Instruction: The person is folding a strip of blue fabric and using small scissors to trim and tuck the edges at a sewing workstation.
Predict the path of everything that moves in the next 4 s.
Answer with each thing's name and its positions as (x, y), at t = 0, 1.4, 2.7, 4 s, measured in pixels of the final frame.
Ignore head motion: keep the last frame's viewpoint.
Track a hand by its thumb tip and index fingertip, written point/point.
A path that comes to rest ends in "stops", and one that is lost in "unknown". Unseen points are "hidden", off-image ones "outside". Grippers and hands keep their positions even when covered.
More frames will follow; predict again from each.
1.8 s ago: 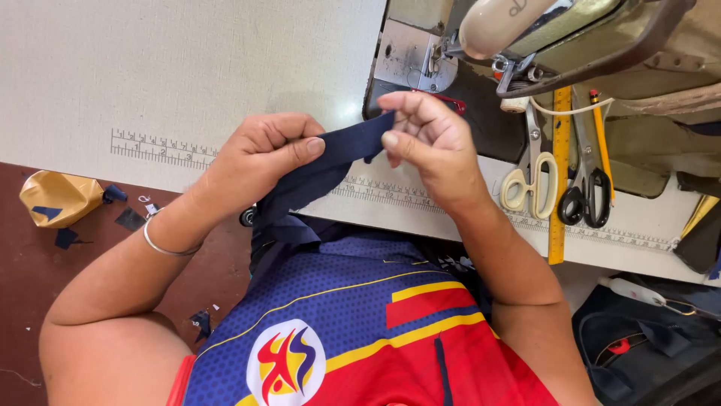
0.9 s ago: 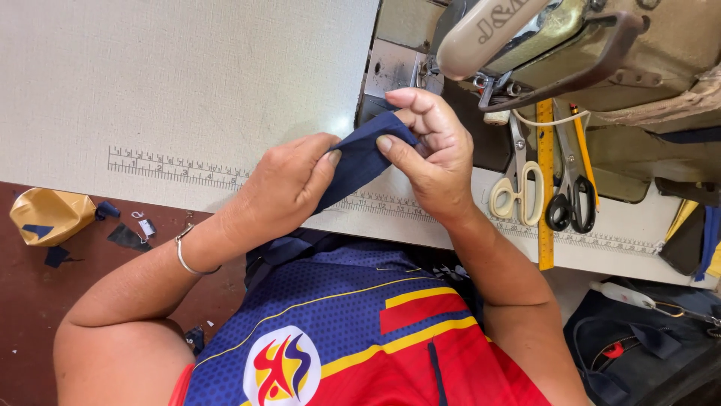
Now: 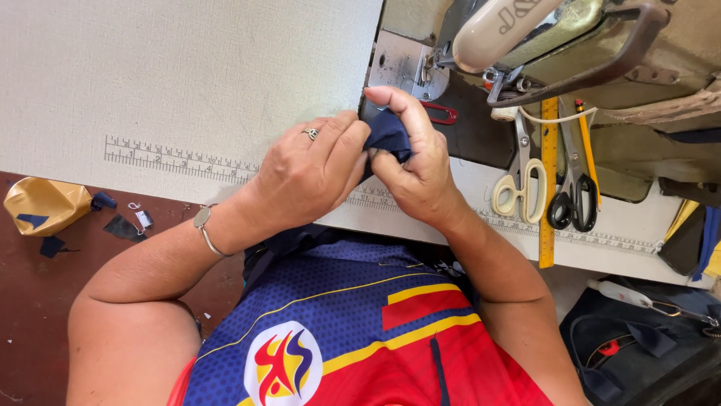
navy blue fabric strip: (386, 135) (309, 181) (201, 120) (216, 101)
left hand: (374, 152)/(375, 129) (324, 112)/(341, 129) (164, 55)/(181, 62) (221, 85)/(211, 56)
right hand: (379, 151)/(372, 87) (347, 144)/(351, 136) (239, 148)/(248, 157) (266, 139)/(273, 131)

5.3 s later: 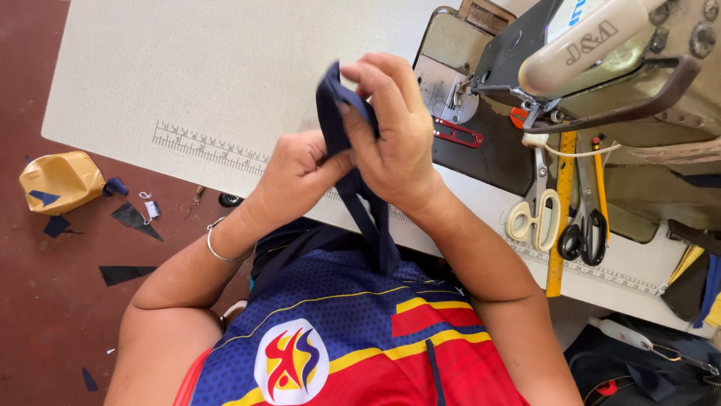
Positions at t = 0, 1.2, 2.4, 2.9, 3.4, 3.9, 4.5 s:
navy blue fabric strip: (351, 169) (374, 162) (402, 156) (410, 157) (410, 153) (406, 150) (400, 156)
small red thread snips: (453, 132) (453, 132) hidden hidden (497, 182) (499, 137) (497, 136)
left hand: (356, 155)/(337, 170) (373, 132)/(365, 133) (399, 111)/(395, 117) (456, 110)/(456, 113) (458, 113)/(473, 119) (454, 105)/(464, 114) (448, 112)/(460, 119)
right hand: (351, 98)/(348, 71) (378, 113)/(380, 107) (449, 117)/(429, 113) (440, 154)/(449, 144) (479, 196)/(465, 187) (475, 141)/(458, 129) (473, 145)/(462, 130)

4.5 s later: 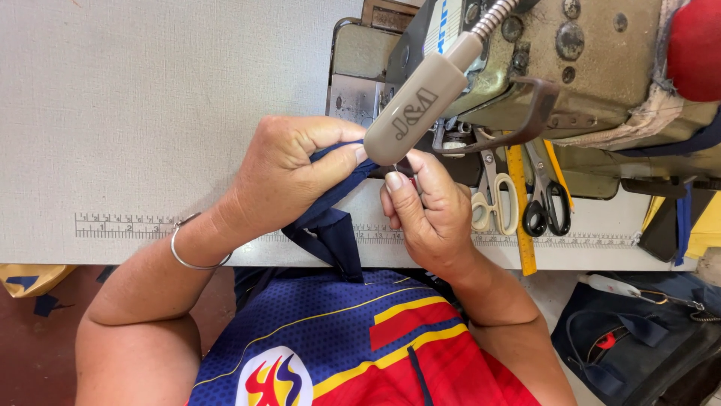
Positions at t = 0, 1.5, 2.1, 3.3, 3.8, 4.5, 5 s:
navy blue fabric strip: (324, 203) (326, 207) (327, 211) (331, 212) (331, 210) (329, 215) (335, 222)
left hand: (361, 149)/(376, 149) (362, 145)/(367, 165) (362, 142)/(359, 174) (362, 144)/(370, 172) (364, 142)/(374, 167) (362, 150)/(377, 169) (364, 156)/(374, 175)
right hand: (394, 174)/(383, 158) (395, 176)/(373, 166) (398, 178)/(373, 171) (395, 180)/(374, 171) (400, 180)/(376, 172) (399, 181)/(379, 177) (391, 181)/(384, 177)

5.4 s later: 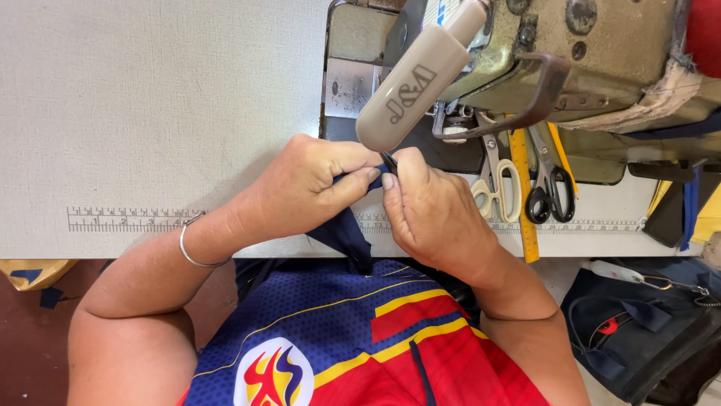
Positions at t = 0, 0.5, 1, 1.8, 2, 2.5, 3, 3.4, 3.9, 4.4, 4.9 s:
navy blue fabric strip: (339, 228) (333, 205) (371, 226) (362, 166) (356, 153) (350, 157) (348, 152) (350, 152) (350, 154) (351, 157) (353, 163)
small red thread snips: (390, 165) (420, 173) (396, 187) (405, 181) (413, 188) (392, 203) (388, 199) (386, 197) (388, 202) (387, 191) (401, 197)
left hand: (367, 166)/(375, 181) (374, 151)/(381, 162) (382, 161)/(359, 165) (357, 139)/(358, 161) (342, 119)/(353, 137) (346, 123)/(369, 134) (347, 122)/(366, 136) (348, 123)/(365, 140) (346, 124)/(360, 147) (351, 126)/(361, 153) (355, 125)/(356, 162)
right hand: (390, 176)/(395, 173) (397, 168)/(389, 151) (377, 175)/(363, 145) (386, 158)/(378, 155) (398, 193)/(390, 160) (379, 157)/(360, 160) (374, 165)/(354, 168) (374, 163)/(354, 166) (373, 163)/(354, 166) (394, 157)/(359, 167) (385, 159)/(363, 174)

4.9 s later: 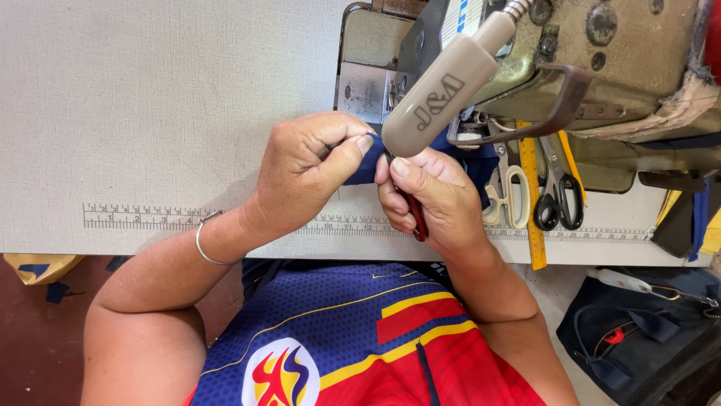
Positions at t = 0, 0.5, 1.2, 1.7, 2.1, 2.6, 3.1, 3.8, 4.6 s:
navy blue fabric strip: (365, 165) (374, 165) (377, 159) (373, 163) (374, 164) (480, 162) stops
left hand: (368, 128)/(368, 164) (372, 140)/(386, 158) (366, 140)/(384, 151) (373, 138)/(386, 155) (376, 137)/(386, 160) (376, 144)/(389, 160) (379, 152)/(390, 153) (373, 143)/(386, 158) (373, 139)/(388, 153)
right hand: (395, 162)/(373, 176) (406, 161)/(387, 177) (411, 176)/(383, 189) (401, 161)/(374, 176) (401, 162)/(377, 176) (400, 165)/(377, 178) (396, 163)/(382, 183) (405, 162)/(377, 178) (408, 157)/(381, 176)

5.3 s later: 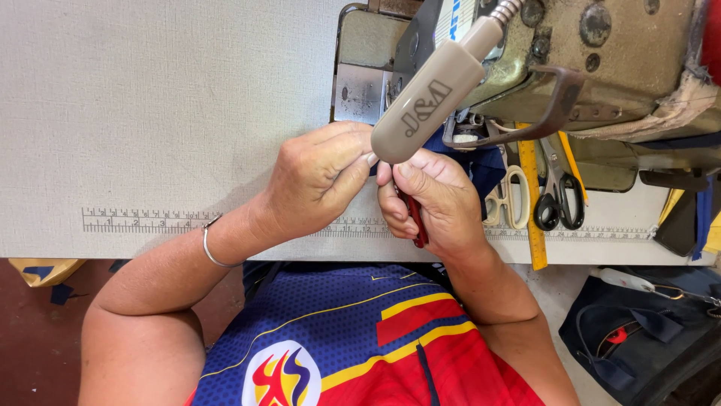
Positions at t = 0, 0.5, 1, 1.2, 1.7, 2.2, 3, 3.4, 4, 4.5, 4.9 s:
navy blue fabric strip: (479, 167) (479, 164) (477, 165) (479, 163) (481, 163) (483, 166) (475, 168) (371, 175) (364, 165) (356, 154) (342, 135)
small red thread snips: (410, 205) (411, 205) (408, 200) (411, 199) (413, 201) (413, 201) (410, 210) (422, 185) (427, 169) stops
left hand: (373, 145)/(388, 158) (379, 149)/(388, 163) (374, 146)/(383, 165) (371, 140)/(385, 162) (371, 140)/(385, 162) (376, 141)/(383, 170) (370, 143)/(373, 168) (357, 133)/(356, 158) (356, 126)/(362, 123) (350, 119)/(334, 110) (359, 130)/(351, 115)
right hand: (398, 165)/(376, 181) (396, 166)/(381, 185) (401, 166)/(380, 183) (405, 156)/(379, 178) (406, 156)/(380, 178) (404, 160)/(381, 178) (388, 166)/(376, 188) (400, 162)/(393, 151) (404, 149)/(398, 156) (395, 152)/(398, 150) (401, 148)/(398, 164)

